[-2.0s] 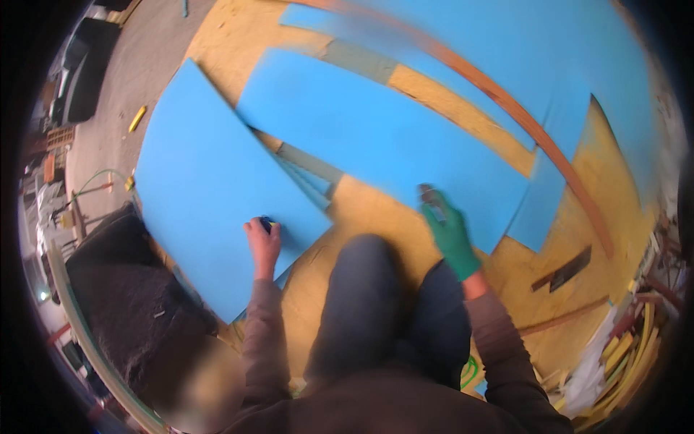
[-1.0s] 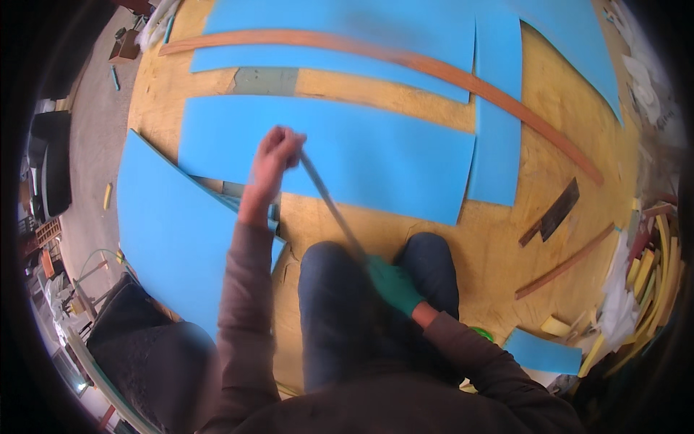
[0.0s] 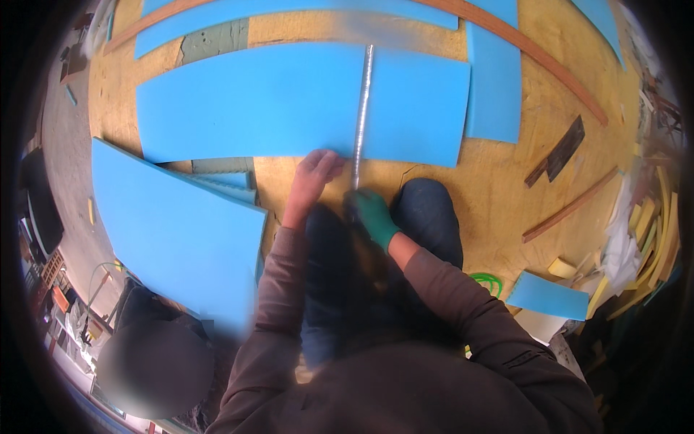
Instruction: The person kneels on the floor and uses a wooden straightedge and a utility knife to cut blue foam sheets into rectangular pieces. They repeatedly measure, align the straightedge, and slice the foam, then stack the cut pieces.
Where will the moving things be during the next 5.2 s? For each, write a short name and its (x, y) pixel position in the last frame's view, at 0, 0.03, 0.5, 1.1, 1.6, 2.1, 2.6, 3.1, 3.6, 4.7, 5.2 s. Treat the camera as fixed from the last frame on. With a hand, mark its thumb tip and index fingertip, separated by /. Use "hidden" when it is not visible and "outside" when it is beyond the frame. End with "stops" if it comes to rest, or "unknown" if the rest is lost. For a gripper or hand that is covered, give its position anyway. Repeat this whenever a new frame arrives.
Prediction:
blue tape measure: (354, 204) (353, 204) (352, 203) (457, 187) (448, 152) (497, 69) (483, 83) (485, 87) (481, 83) (448, 69) (308, 58)
long wooden straightedge: (466, 10) (466, 10) (466, 10) (466, 10) (466, 10) (466, 10) (466, 10) (466, 10) outside outside outside
rectangular blue foam piece: (306, 101) (306, 101) (303, 100) (145, 172) (189, 276) (146, 244) stops
left hand: (331, 153)/(337, 157) (331, 154)/(337, 157) (303, 149)/(309, 154) (107, 265)/(104, 251) (184, 303)/(189, 307) (258, 82)/(241, 74) (317, 41)/(281, 37) (314, 49)/(282, 42) (354, 0)/outside outside (291, 22)/(305, 34)
right hand: (353, 192)/(346, 195) (353, 192)/(346, 195) (351, 190)/(346, 195) (465, 165)/(447, 160) (455, 130)/(445, 128) (502, 59)/(492, 51) (493, 70)/(483, 65) (493, 75)/(486, 75) (492, 70)/(483, 70) (454, 51)/(442, 54) (310, 40)/(312, 49)

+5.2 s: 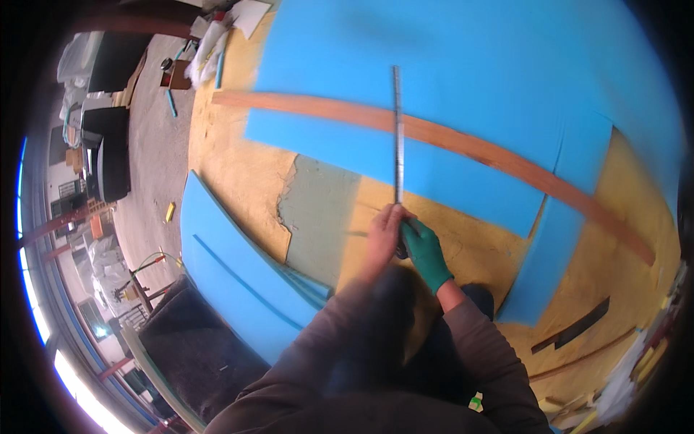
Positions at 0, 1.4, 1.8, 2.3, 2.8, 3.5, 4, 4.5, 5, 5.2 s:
blue tape measure: (401, 241) (317, 216) (315, 207) (318, 191) (319, 191) (318, 193) (468, 272) (457, 282) (447, 286) (450, 286)
long wooden straightedge: (450, 139) (397, 117) (400, 109) (404, 90) (405, 90) (466, 105) (466, 105) (508, 129) stops
left hand: (397, 206)/(405, 213) (314, 195)/(319, 202) (313, 186)/(318, 194) (315, 168)/(321, 177) (314, 168)/(321, 175) (317, 167)/(326, 173) (502, 198)/(504, 208) (479, 133)/(482, 107) (482, 128)/(484, 107) (483, 128)/(485, 109)
right hand: (408, 223)/(408, 223) (457, 144)/(457, 121) (461, 132)/(456, 110) (462, 114)/(458, 92) (461, 113)/(460, 92) (444, 142)/(456, 124) (471, 255)/(458, 251) (458, 270)/(450, 268) (447, 273)/(442, 274) (448, 272)/(445, 275)

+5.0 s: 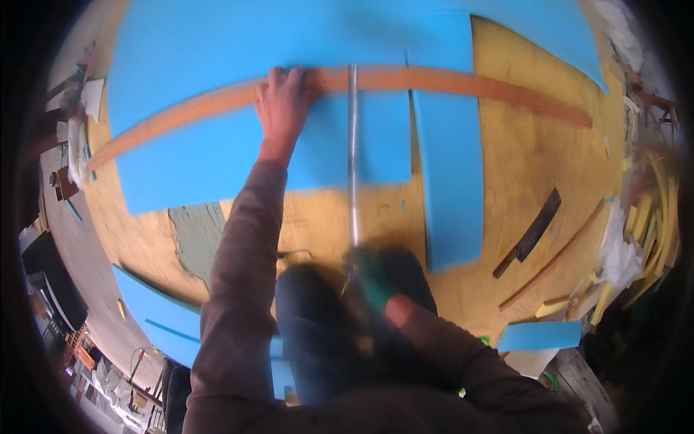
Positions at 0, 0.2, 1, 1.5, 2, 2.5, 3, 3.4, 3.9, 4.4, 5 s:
blue tape measure: (355, 264) (358, 263) (357, 259) (357, 260) (357, 259) (364, 263) (356, 205) stops
long wooden straightedge: (342, 79) (339, 79) (342, 76) (342, 76) (339, 77) (319, 79) (350, 78) (339, 98) stops
long broad-bladed knife: (535, 229) (535, 229) (535, 229) (535, 229) (535, 229) (535, 229) (535, 229) (536, 228) (544, 227) (521, 5) (113, 126)
left hand: (311, 92)/(302, 71) (312, 91)/(304, 72) (313, 91)/(303, 69) (314, 91)/(303, 69) (314, 91)/(303, 69) (321, 94)/(305, 72) (310, 96)/(299, 70) (253, 102)/(231, 82) (208, 113)/(165, 118) (222, 111)/(171, 118) (225, 110)/(175, 115)
right hand: (353, 248)/(349, 252) (354, 246)/(353, 251) (355, 246)/(351, 247) (354, 246)/(352, 248) (352, 246)/(353, 248) (370, 240)/(364, 234) (467, 250)/(482, 243) (493, 263)/(505, 264) (523, 263)/(521, 263) (514, 78)/(506, 73) (148, 112)/(156, 103)

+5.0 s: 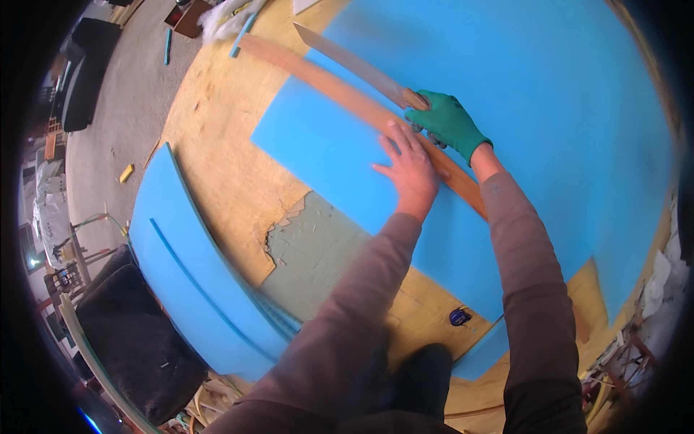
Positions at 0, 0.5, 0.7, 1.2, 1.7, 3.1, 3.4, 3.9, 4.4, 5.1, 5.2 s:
long wooden straightedge: (418, 141) (418, 141) (418, 141) (418, 141) (418, 141) (418, 141) (418, 141) (418, 141) (487, 170) (512, 144) (512, 144)
long broad-bladed knife: (363, 71) (340, 72) (326, 68) (334, 68) (472, 156) (565, 294) (561, 338) (526, 379) stops
rectangular blue foam piece: hidden hidden hidden hidden (399, 221) (399, 221) (399, 221) (408, 213) (411, 223) (297, 283) (253, 278)
left hand: (442, 176)/(402, 127) (445, 177)/(406, 129) (438, 168)/(403, 128) (440, 158)/(406, 128) (432, 170)/(390, 121) (411, 158)/(373, 111) (411, 156)/(374, 111) (377, 218)/(360, 210) (358, 213)/(350, 195) (182, 278)/(184, 264) (150, 284)/(154, 272)
right hand: (409, 112)/(410, 105) (391, 108)/(396, 102) (374, 99)/(376, 90) (373, 98)/(371, 95) (478, 192)/(477, 182) (580, 331)/(581, 326) (531, 371)/(533, 370) (518, 318)/(538, 311) (548, 266)/(566, 250) (485, 309)/(504, 300) (471, 316)/(492, 307)

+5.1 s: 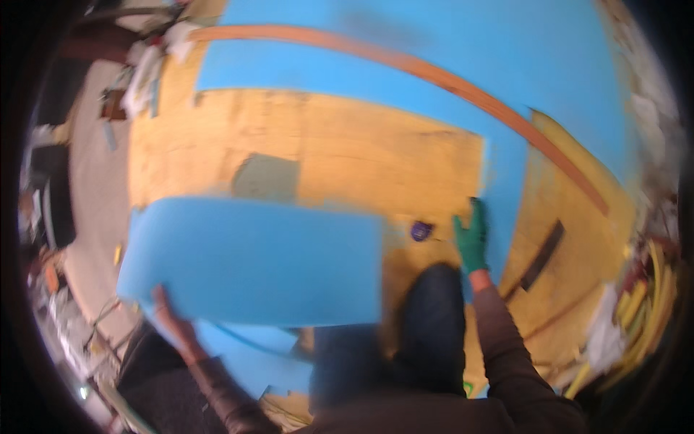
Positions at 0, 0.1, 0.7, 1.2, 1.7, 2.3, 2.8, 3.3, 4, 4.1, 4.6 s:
long wooden straightedge: (418, 67) (418, 67) (418, 67) (435, 90) (430, 123) (438, 133) (447, 136) (468, 134) stops
long broad-bladed knife: (541, 257) (541, 257) (541, 257) (540, 259) (537, 260) (555, 264) (548, 142) (505, 83) (511, 98) (512, 100) (512, 105)
rectangular blue foam piece: (255, 263) (223, 277) (225, 359) hidden hidden hidden hidden hidden hidden hidden hidden
left hand: (162, 290)/(164, 282) (145, 310)/(148, 302) (198, 303)/(192, 297) (442, 106)/(447, 85) (440, 118)/(449, 101) (489, 165)/(499, 132) (494, 162)/(497, 133) (506, 140)/(507, 120) (505, 140)/(507, 124) stops
right hand: (455, 216)/(470, 197) (445, 231)/(462, 212) (493, 224)/(512, 218) (508, 285)/(521, 288) (504, 290)/(518, 288) (535, 293)/(530, 295) (559, 193)/(558, 189) (533, 109)/(533, 109) (541, 119)/(541, 118) (543, 120)/(543, 118) (545, 125)/(547, 123)

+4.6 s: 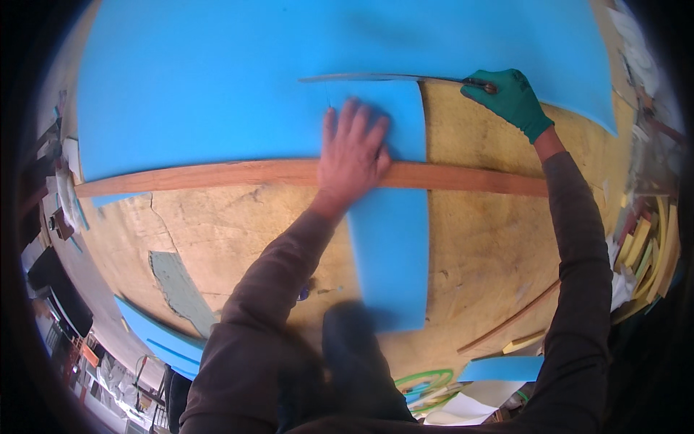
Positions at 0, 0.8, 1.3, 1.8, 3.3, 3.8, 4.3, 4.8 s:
long wooden straightedge: (312, 173) (312, 173) (312, 173) (312, 173) (312, 173) (312, 173) (314, 165) (283, 69)
long broad-bladed knife: (396, 77) (389, 78) (498, 112) (517, 254) stops
narrow blue foam strip: (388, 204) (388, 204) (388, 204) (388, 204) (467, 271) (430, 425) hidden hidden
left hand: (382, 148)/(385, 119) (383, 148)/(386, 121) (382, 149)/(384, 121) (369, 145)/(361, 110) (326, 130)/(321, 94) (297, 173)/(294, 140) (257, 165)/(253, 139) (230, 112)/(225, 74)
right hand: (467, 89)/(472, 83) (459, 90)/(467, 87) (550, 155)/(554, 149) (462, 285)/(487, 282) (484, 316)/(484, 310) (442, 396)/(449, 396) (402, 214)/(431, 201) (399, 209)/(430, 199)

